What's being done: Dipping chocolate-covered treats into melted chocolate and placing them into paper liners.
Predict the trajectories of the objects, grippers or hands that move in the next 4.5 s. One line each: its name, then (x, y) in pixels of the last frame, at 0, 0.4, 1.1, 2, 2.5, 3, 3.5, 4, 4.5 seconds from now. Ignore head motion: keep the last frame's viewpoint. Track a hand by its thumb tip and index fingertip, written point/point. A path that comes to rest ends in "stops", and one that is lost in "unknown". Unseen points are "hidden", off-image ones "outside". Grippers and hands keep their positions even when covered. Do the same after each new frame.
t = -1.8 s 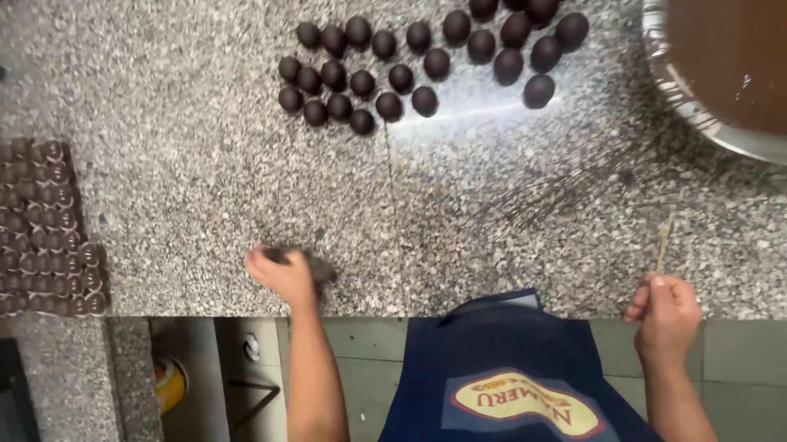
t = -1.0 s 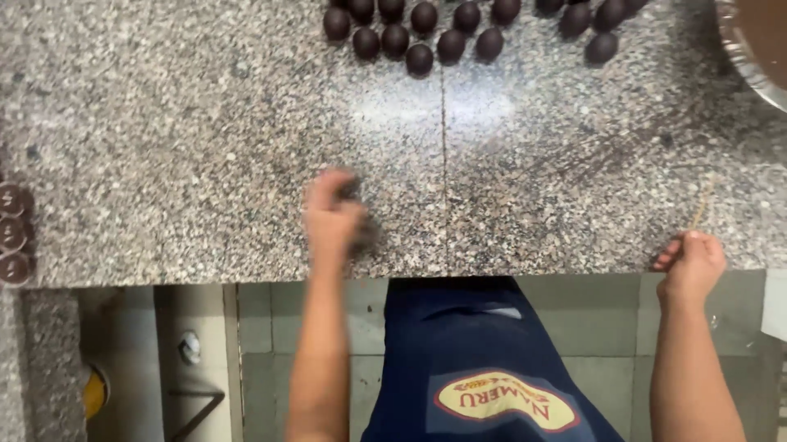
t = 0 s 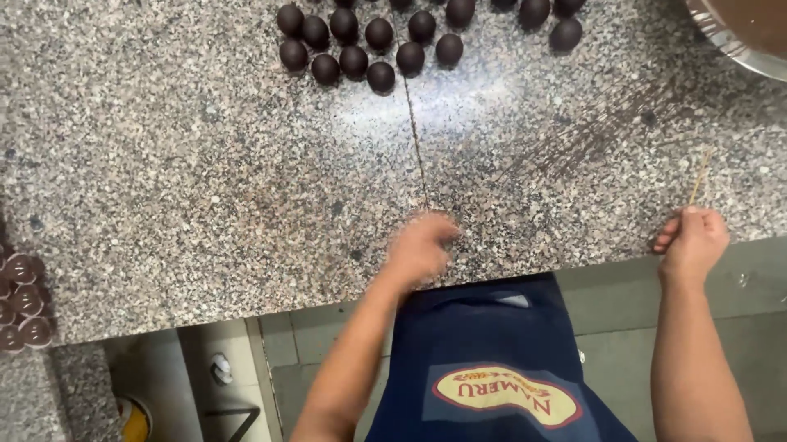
dark crumpled rag: (400, 253) (319, 228) hidden (299, 226) stops
thin wooden skewer: (698, 182) (670, 187) (593, 248) (691, 187) (713, 189) (703, 189) (704, 194) (714, 199) (569, 150)
pink paper liner: hidden hidden outside (488, 161) (477, 185) (483, 200) (452, 205) (462, 209) (462, 209)
pink paper liner: hidden hidden hidden hidden hidden hidden (439, 196) (410, 170) (418, 182)
left hand: (439, 248)/(450, 229) (337, 190)/(323, 168) outside (468, 159)/(451, 158) (461, 183)/(448, 183) (461, 190)/(463, 184) (432, 189)/(442, 185) (397, 167)/(397, 161) (428, 137)/(419, 120)
right hand: (690, 208)/(683, 213) (664, 216)/(652, 219) (592, 265)/(589, 262) (682, 217)/(669, 219) (699, 219)/(688, 221) (692, 218)/(682, 221) (695, 216)/(687, 218) (696, 218)/(686, 215) (582, 172)/(574, 162)

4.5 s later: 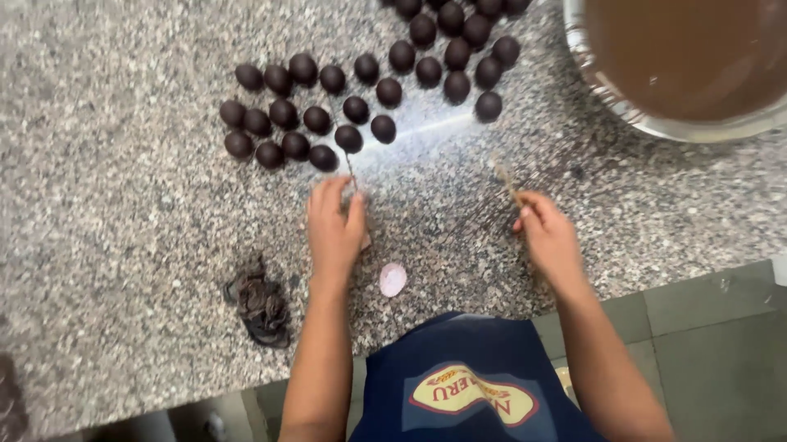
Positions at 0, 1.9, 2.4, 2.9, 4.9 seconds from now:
thin wooden skewer: (509, 187) hidden hidden (333, 248) hidden
pink paper liner: (392, 279) outside outside outside outside
left hand: (356, 196)/(345, 178) outside outside outside outside

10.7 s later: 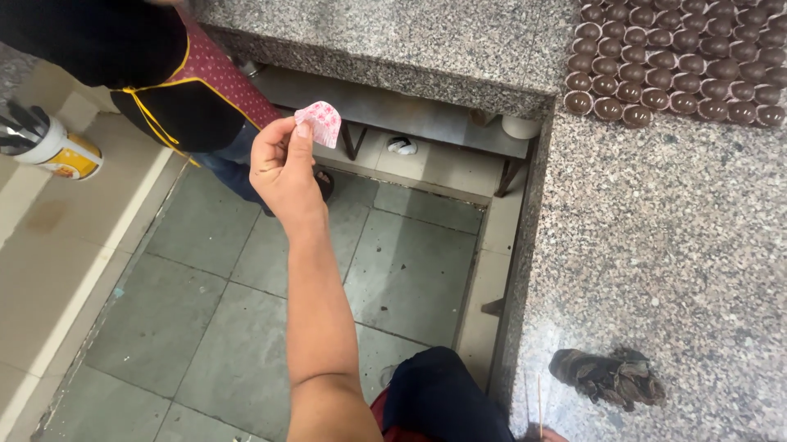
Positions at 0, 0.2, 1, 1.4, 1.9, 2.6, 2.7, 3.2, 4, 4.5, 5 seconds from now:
thin wooden skewer: hidden (537, 400) (536, 398) outside outside outside outside outside outside outside outside
pink paper liner: (320, 123) (318, 121) (368, 141) (524, 263) outside outside outside outside outside outside outside
left hand: (302, 125)/(296, 120) (301, 122)/(296, 118) (343, 144)/(340, 143) (536, 257)/(538, 249) outside outside outside outside outside outside outside

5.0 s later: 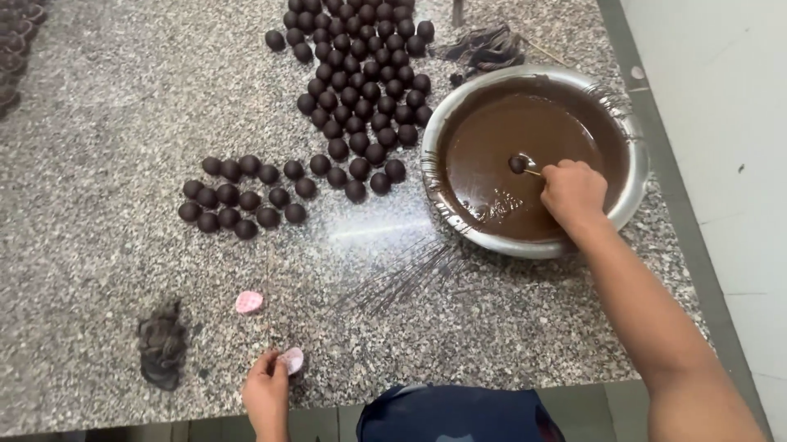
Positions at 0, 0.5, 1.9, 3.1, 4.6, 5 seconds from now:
thin wooden skewer: (534, 172) (527, 175) (550, 169) (555, 183) (548, 200) (543, 204)
pink paper liner: (291, 361) (304, 358) (290, 362) (301, 359) (335, 357) (343, 354)
dark chocolate ball: (518, 163) (512, 168) (524, 153) (527, 158) (522, 177) (516, 182)
left hand: (280, 360)/(273, 355) (297, 360)/(290, 357) (287, 364)/(280, 360) (299, 357)/(299, 350) (328, 347)/(331, 336) (335, 346)/(340, 335)
right hand: (552, 181)/(548, 180) (545, 190)/(542, 186) (568, 180)/(569, 176) (565, 197)/(569, 192) (560, 211)/(562, 210) (556, 213)/(558, 213)

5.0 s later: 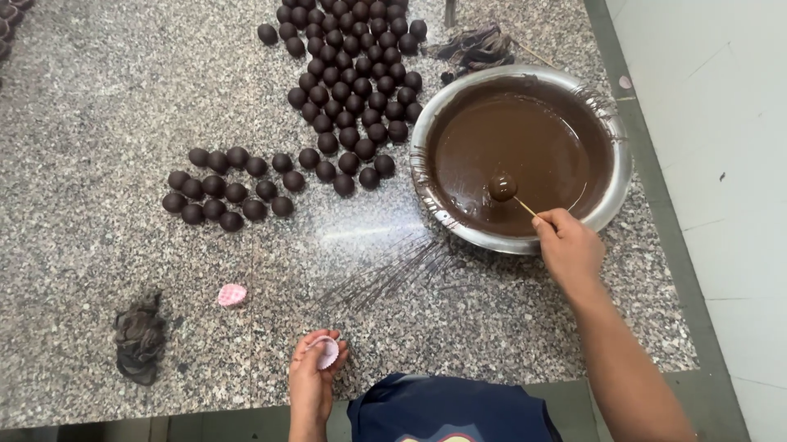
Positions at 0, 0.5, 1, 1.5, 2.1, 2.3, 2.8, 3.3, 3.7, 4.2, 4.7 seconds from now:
thin wooden skewer: (526, 207) (514, 209) (510, 210) (505, 211) (482, 218) (464, 225) (409, 268) (379, 283) (293, 313) (157, 381) hidden
pink paper liner: (326, 352) (335, 348) (337, 348) (338, 348) (356, 324) (373, 280) (376, 265) (352, 278) (262, 313) (116, 393) (16, 370)
dark chocolate ball: (502, 187) (490, 190) (486, 192) (482, 193) (457, 201) (434, 207) (377, 258) (350, 275) (262, 310) (120, 388) (15, 364)
left hand: (318, 344)/(324, 333) (327, 336)/(337, 328) (329, 337)/(339, 329) (331, 338)/(340, 329) (346, 316)/(354, 305) (361, 272)/(371, 265) (347, 247)/(384, 243) (316, 262)/(351, 259) (223, 304)/(257, 295) (68, 419)/(110, 389) outside
right hand: (538, 217)/(541, 217) (527, 220)/(528, 219) (522, 219)/(525, 220) (517, 221)/(520, 221) (496, 227)/(498, 225) (477, 233)/(480, 230) (425, 276)/(426, 274) (393, 290)/(397, 289) (304, 321)/(312, 320) (167, 384)/(175, 382) (17, 363)/(27, 361)

